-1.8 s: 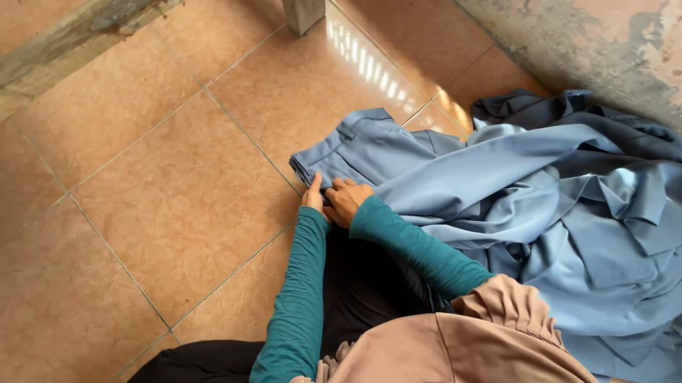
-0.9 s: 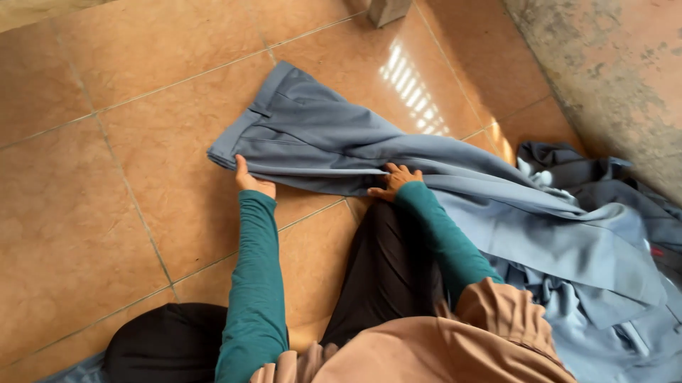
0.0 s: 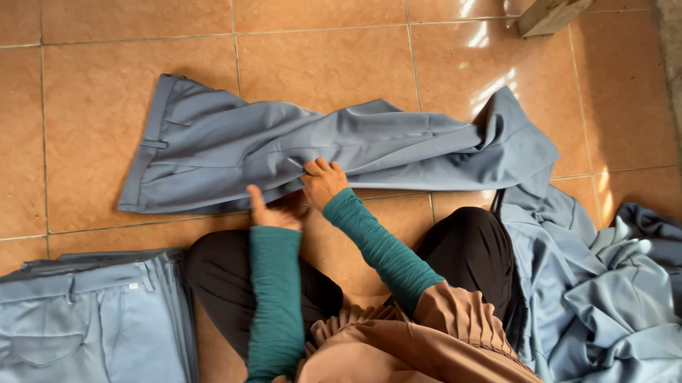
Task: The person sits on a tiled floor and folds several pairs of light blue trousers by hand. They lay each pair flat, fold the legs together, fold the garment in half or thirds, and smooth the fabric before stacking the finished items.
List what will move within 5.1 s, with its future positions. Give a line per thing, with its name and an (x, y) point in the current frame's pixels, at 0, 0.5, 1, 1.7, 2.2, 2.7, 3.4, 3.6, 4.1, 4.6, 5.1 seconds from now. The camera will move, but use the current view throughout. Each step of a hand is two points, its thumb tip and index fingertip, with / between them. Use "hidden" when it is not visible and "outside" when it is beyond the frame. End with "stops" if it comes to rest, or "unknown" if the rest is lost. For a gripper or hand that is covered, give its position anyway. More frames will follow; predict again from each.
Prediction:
light blue trousers: (330, 149) (287, 155) (241, 172) (246, 170) (214, 171) (205, 172) (191, 179) (194, 177) (221, 168) (231, 165) (230, 165)
left hand: (252, 184)/(289, 180) (200, 166)/(234, 177) (310, 196)/(306, 178) (312, 185)/(311, 181) (268, 187)/(268, 183) (265, 182)/(267, 175) (242, 185)/(245, 177) (243, 183)/(244, 176) (297, 188)/(300, 184) (308, 197)/(309, 191) (309, 201)/(303, 190)
right hand: (303, 181)/(308, 185) (375, 181)/(377, 187) (362, 189)/(366, 192) (377, 209)/(376, 190) (392, 208)/(391, 200) (395, 207)/(397, 177) (366, 294)/(356, 260) (377, 234)/(390, 208) (458, 136)/(471, 125) (429, 174)/(452, 161) (429, 129)/(443, 127)

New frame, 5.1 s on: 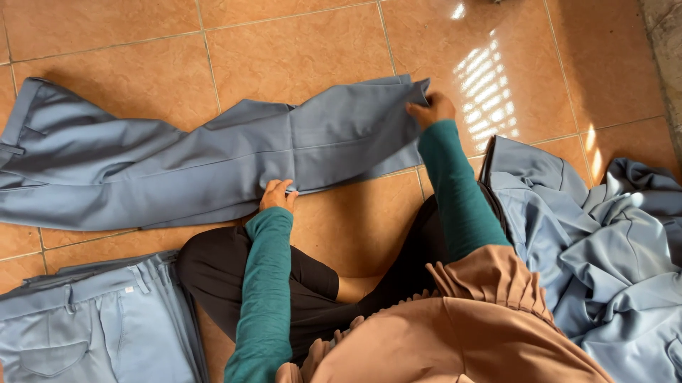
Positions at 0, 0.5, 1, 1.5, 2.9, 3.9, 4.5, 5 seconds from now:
light blue trousers: (213, 165) (212, 163) (212, 158) (263, 139) (274, 156) (298, 162) (242, 165) (251, 165)
left hand: (298, 193)/(291, 183) (290, 187)/(281, 177) (289, 188)/(279, 175) (321, 176)/(330, 167) (357, 197)/(356, 199) (363, 217)/(378, 190) (384, 226)/(389, 223) (277, 185)/(258, 164)
right hand: (406, 107)/(421, 104) (402, 128)/(411, 125) (401, 150)/(417, 147) (495, 106)/(503, 89) (504, 152)/(512, 154) (562, 138)/(559, 126) (339, 171)/(341, 153) (399, 168)/(408, 153)

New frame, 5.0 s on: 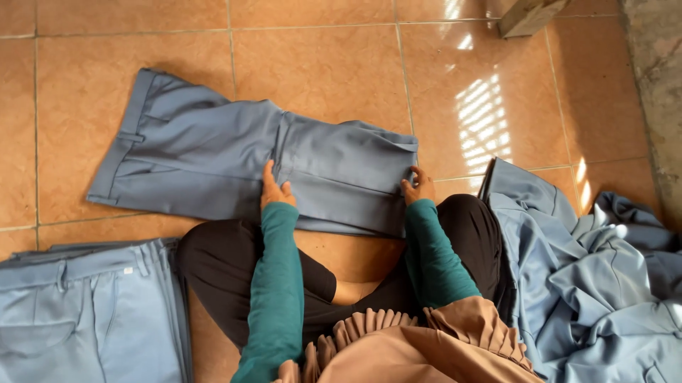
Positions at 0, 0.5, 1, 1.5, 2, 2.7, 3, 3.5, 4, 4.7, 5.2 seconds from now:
light blue trousers: (261, 162) (258, 162) (270, 162) (288, 158) (282, 160) (289, 161) (343, 157) (300, 162) (317, 162) (318, 158) (367, 145)
left hand: (286, 184)/(270, 161) (385, 154)/(391, 142) (388, 153)/(390, 141) (400, 134)/(388, 137) (423, 110)/(414, 107) (315, 186)/(298, 163) (352, 205)/(352, 179) (369, 212)/(369, 220) (369, 195)/(373, 208) (392, 127)/(383, 133) (368, 62)/(358, 48)
right hand: (403, 181)/(412, 168) (382, 190)/(388, 180) (377, 189)/(385, 183) (381, 193)/(382, 186) (382, 186)/(384, 180) (419, 179)/(425, 161) (472, 139)/(480, 123) (333, 160)/(333, 141) (380, 198)/(389, 193) (367, 205)/(379, 210) (403, 186)/(425, 173)

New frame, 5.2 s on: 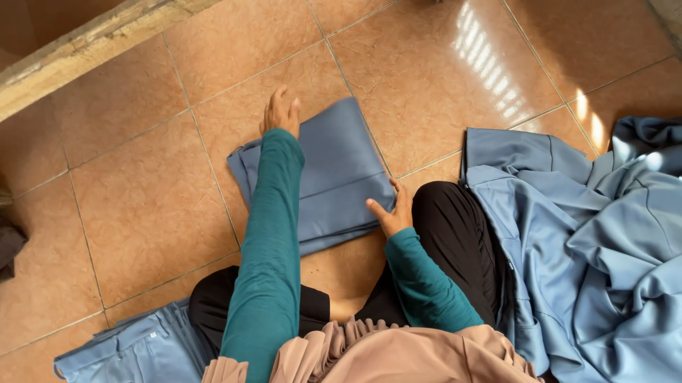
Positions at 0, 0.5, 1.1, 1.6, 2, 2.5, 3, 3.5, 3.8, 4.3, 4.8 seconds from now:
light blue trousers: (318, 176) (317, 176) (305, 179) (299, 178) (299, 178) (299, 178) (299, 170) (309, 176) (306, 186) (242, 233) (300, 168)
left hand: (295, 99)/(285, 89) (272, 203)/(260, 202) (284, 204)/(269, 187) (260, 194)/(235, 189) (272, 169)/(261, 154) (258, 169)/(246, 155) (277, 212)/(241, 211) (297, 222)/(284, 230) (289, 230)/(285, 238) (194, 243)/(210, 224) (289, 190)/(285, 179)
right hand: (365, 202)/(390, 180) (367, 208)/(371, 187) (347, 188)/(352, 166) (365, 153)/(379, 139) (324, 142)/(323, 123) (319, 191)/(321, 170) (336, 174)/(335, 154) (357, 208)/(342, 185) (364, 224)/(340, 190) (331, 221)/(325, 212) (362, 194)/(372, 175)

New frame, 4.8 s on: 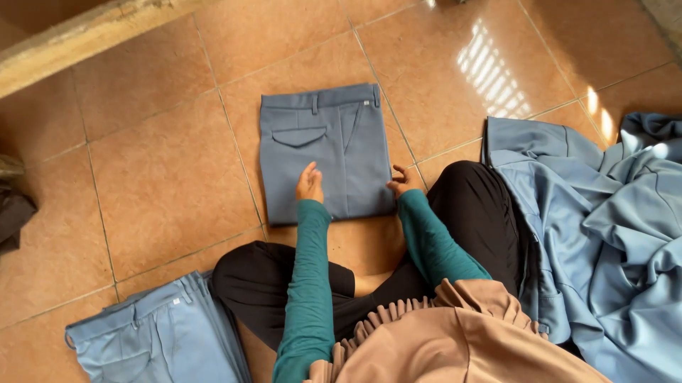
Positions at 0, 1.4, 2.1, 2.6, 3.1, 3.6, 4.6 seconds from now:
light blue trousers: (325, 154) (322, 156) (319, 160) (307, 165) (324, 199) (150, 295) outside
left hand: (319, 172)/(314, 162) (264, 211)/(265, 213) (285, 202)/(272, 201) (337, 215)/(331, 224) (311, 254)/(304, 249) (156, 362)/(153, 356) outside
right hand: (385, 183)/(395, 165) (392, 216)/(397, 210) (378, 200)/(391, 196) (357, 219)/(369, 219) (400, 150)/(403, 149) (161, 194)/(161, 173) (173, 320)/(185, 288)

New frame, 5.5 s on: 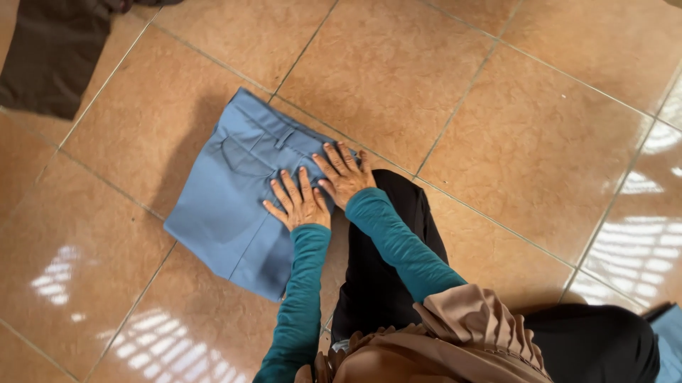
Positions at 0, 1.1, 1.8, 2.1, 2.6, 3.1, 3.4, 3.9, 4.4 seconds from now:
left hand: (316, 192)/(302, 169) (589, 254)/(596, 229) outside outside outside outside (619, 337)/(623, 326) (660, 364)/outside (594, 340)/outside
right hand: (321, 182)/(314, 157) (586, 250)/(624, 247) outside outside outside outside outside (665, 367)/(673, 365) outside

